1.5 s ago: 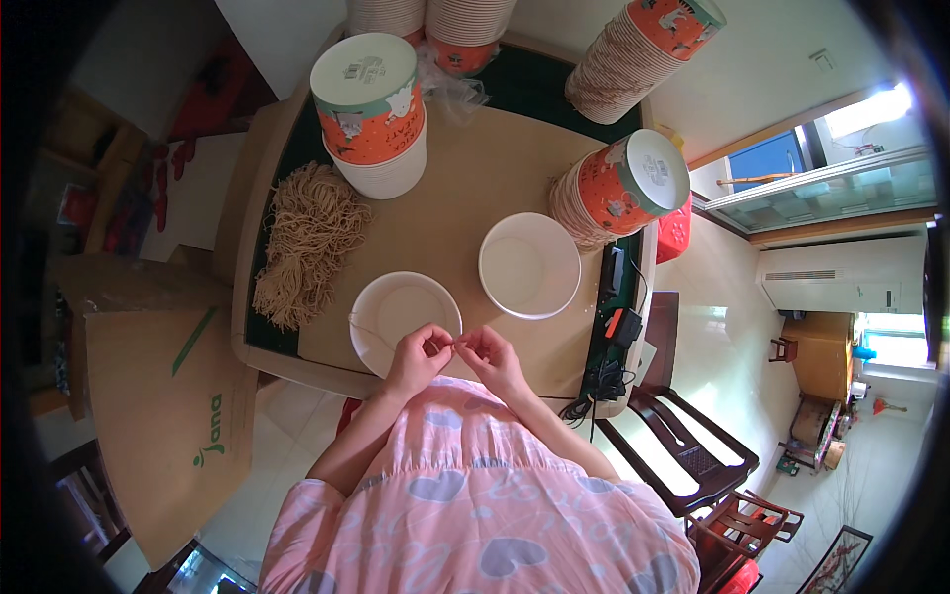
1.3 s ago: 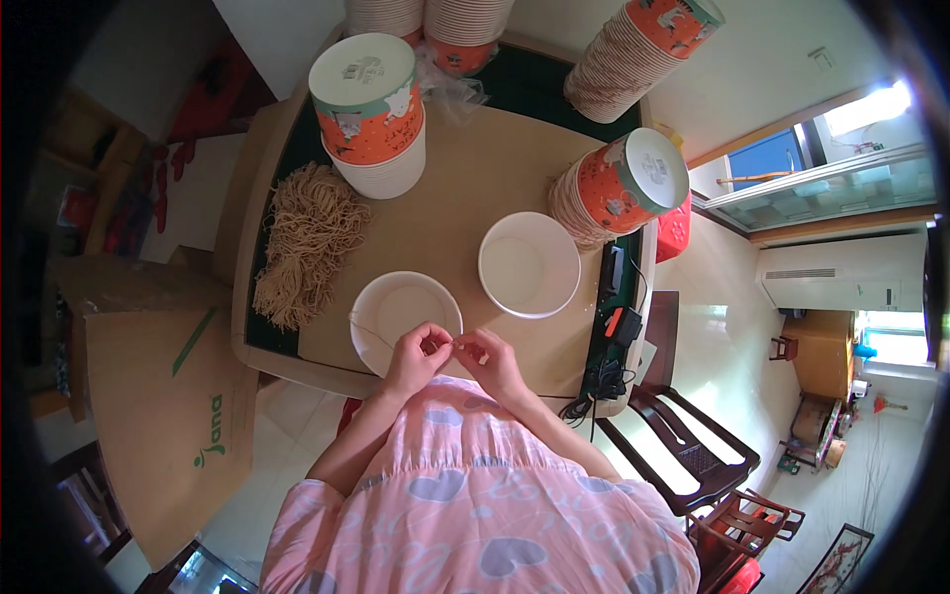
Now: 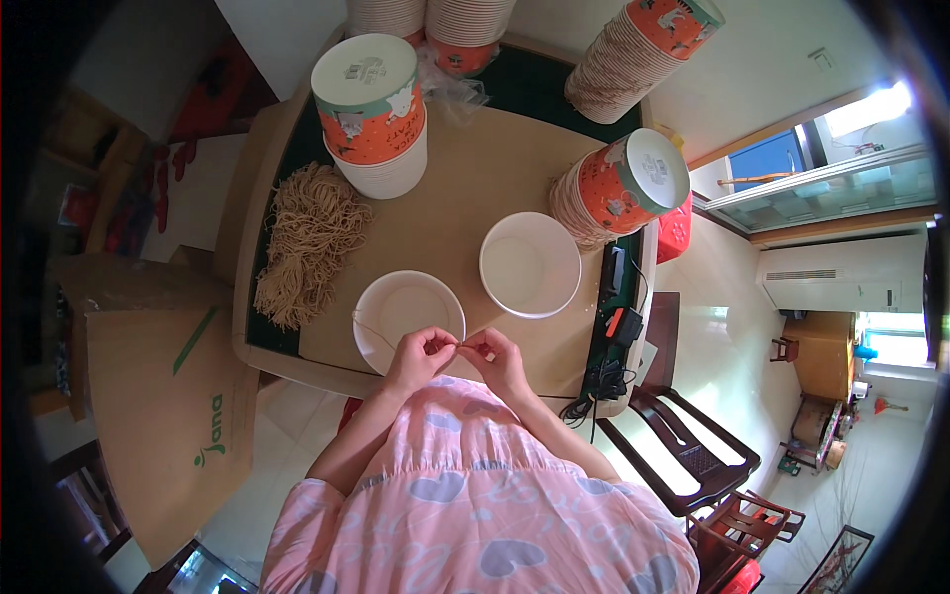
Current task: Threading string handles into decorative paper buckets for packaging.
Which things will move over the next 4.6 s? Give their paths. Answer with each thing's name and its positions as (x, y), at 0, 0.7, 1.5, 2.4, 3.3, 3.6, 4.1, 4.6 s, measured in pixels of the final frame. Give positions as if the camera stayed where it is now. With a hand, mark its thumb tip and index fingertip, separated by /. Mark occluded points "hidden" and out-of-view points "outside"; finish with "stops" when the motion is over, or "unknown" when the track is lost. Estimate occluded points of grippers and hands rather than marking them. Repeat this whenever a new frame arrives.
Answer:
right hand: (461, 351)/(466, 347) (466, 350)/(470, 347) (470, 346)/(473, 345) (467, 356)/(461, 341) (485, 344)/(488, 340) (465, 358)/(471, 355) (462, 343)/(466, 341) (451, 359)/(454, 355)

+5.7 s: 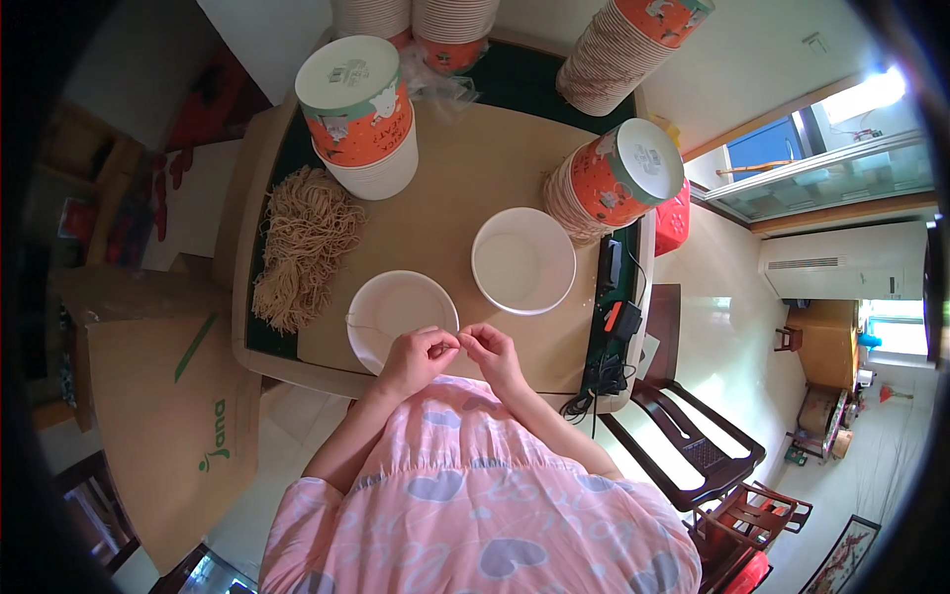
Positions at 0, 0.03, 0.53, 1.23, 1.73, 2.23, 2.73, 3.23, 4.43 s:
left hand: (453, 350)/(452, 345) (453, 350)/(452, 345) (450, 345)/(448, 344) (446, 344)/(443, 339) (451, 345)/(447, 342) (443, 340)/(439, 340) (433, 342)/(432, 334) (439, 341)/(439, 336) (447, 352)/(447, 340)

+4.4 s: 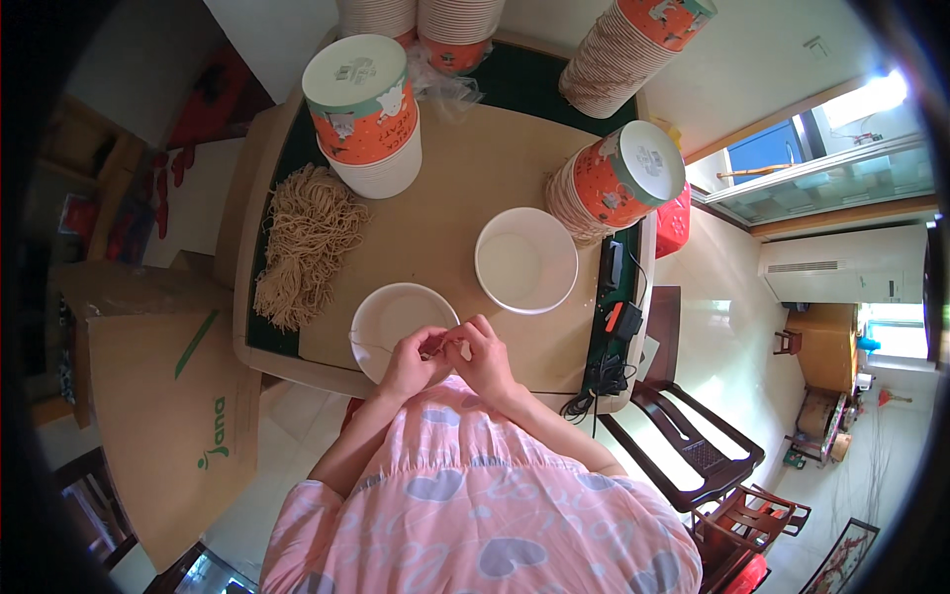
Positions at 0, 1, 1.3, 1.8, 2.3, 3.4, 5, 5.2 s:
orange paper bucket with white interior: (404, 330) (402, 331) (402, 330) (406, 326) (409, 323) (425, 363) (665, 155) (693, 137)
beige handle string: (389, 352) (432, 349) (435, 345) (440, 346) (452, 347) (445, 351) hidden hidden
left hand: (449, 350)/(449, 338) (429, 339)/(432, 341) (430, 337)/(428, 343) (430, 335)/(434, 344) (448, 352)/(447, 362) (412, 362)/(407, 358) (601, 101)/(602, 98) (644, 93)/(645, 92)
right hand: (451, 344)/(450, 338) (443, 349)/(447, 338) (444, 348)/(450, 342) (452, 347)/(452, 345) (464, 348)/(465, 342) (477, 328)/(472, 325) (695, 185)/(713, 151) (690, 156)/(697, 130)

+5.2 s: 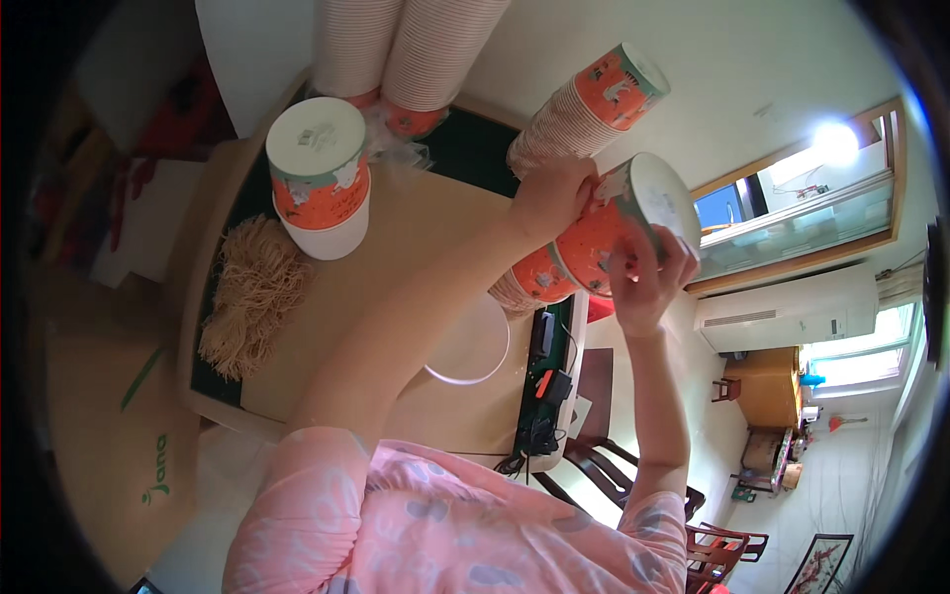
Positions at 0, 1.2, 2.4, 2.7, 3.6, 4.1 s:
orange paper bucket with white interior: (626, 226) (568, 252) stops
orange paper bucket with white interior: (471, 342) (462, 330) (424, 354) (392, 357) stops
beige handle string: hidden hidden hidden hidden (188, 265) (379, 433)
left hand: (585, 183)/(586, 181) (421, 514)/(406, 509) (317, 391)/(313, 386) (258, 281)/(257, 280) (127, 218)/(134, 217) (378, 441)/(374, 440)
right hand: (620, 246)/(630, 224) (481, 373)/(476, 364) (462, 379)/(466, 355) (438, 383)/(446, 355) (467, 404)/(461, 391) (385, 424)/(375, 430)

